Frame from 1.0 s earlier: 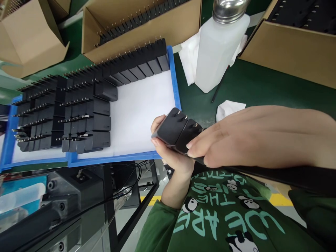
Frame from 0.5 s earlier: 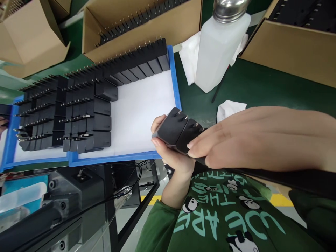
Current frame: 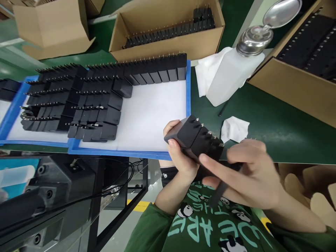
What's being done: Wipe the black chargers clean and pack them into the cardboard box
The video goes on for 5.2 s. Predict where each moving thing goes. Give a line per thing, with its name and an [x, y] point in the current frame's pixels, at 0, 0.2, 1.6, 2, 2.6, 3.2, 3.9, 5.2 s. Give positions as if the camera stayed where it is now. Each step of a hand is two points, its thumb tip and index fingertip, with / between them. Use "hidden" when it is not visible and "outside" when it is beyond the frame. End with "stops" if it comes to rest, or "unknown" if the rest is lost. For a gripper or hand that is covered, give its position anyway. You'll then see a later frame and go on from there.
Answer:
bunch of black chargers: [195, 140] [194, 140] [188, 154] [197, 169] [295, 251] outside outside outside
black tweezers: [223, 186] [215, 189] [266, 109] stops
left hand: [167, 139]/[179, 125] [166, 140]/[179, 127] [151, 157]/[169, 134] [149, 187]/[165, 150] outside/[312, 229] outside outside [319, 104]/[302, 106]

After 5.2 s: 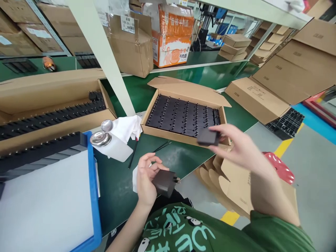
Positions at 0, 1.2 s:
bunch of black chargers: [165, 183] [85, 225]
left hand: [138, 168]/[154, 156] [6, 249]/[58, 206]
right hand: [210, 145]/[207, 132] [102, 225]/[91, 203]

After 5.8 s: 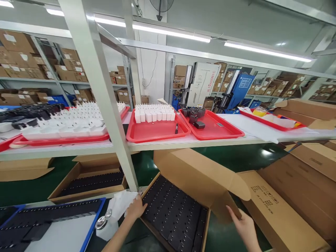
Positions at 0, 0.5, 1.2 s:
flat cardboard box with lid: [176, 210] [174, 213] [186, 206]
left hand: [147, 200]/[143, 196] [146, 199]/[142, 198] [150, 165]/[147, 162]
right hand: [228, 208]/[227, 207] [229, 219]/[225, 214] [224, 194]/[227, 194]

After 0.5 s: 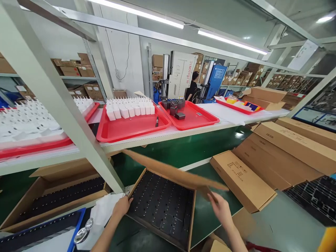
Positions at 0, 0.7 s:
flat cardboard box with lid: [163, 204] [173, 195]
left hand: [132, 199]/[129, 198] [133, 164]/[129, 161]
right hand: [210, 196]/[207, 193] [206, 177]/[208, 176]

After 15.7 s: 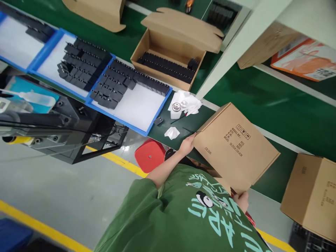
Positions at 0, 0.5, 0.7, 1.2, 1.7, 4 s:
flat cardboard box with lid: [236, 147] [233, 146] [228, 143] [228, 140] [232, 141] [273, 129]
left hand: [198, 142]/[198, 136] [195, 140]/[195, 134] [192, 138]/[192, 132] [200, 130]/[197, 125] [210, 136]/[207, 130] [258, 94]/[247, 91]

